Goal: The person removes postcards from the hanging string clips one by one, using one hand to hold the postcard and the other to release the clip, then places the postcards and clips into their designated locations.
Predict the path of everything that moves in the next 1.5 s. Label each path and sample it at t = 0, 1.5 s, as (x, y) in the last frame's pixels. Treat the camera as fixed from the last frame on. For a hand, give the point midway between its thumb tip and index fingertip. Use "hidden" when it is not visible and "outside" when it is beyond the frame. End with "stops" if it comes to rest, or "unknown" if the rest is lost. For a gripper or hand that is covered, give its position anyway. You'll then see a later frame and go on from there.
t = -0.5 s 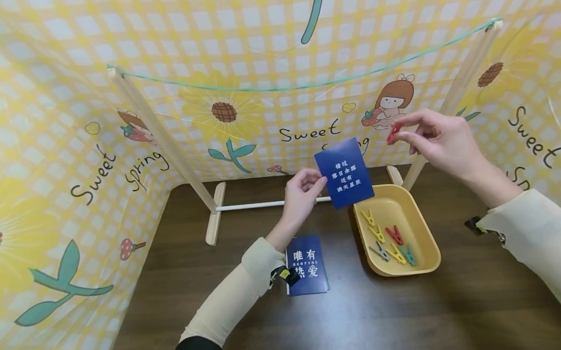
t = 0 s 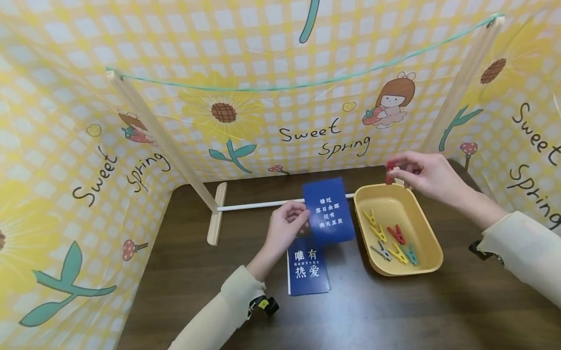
blue postcard with four lines of text: (329, 211) (308, 263)
red clothespin: (390, 173) (385, 212)
left hand: (300, 210) (282, 256)
right hand: (378, 170) (370, 207)

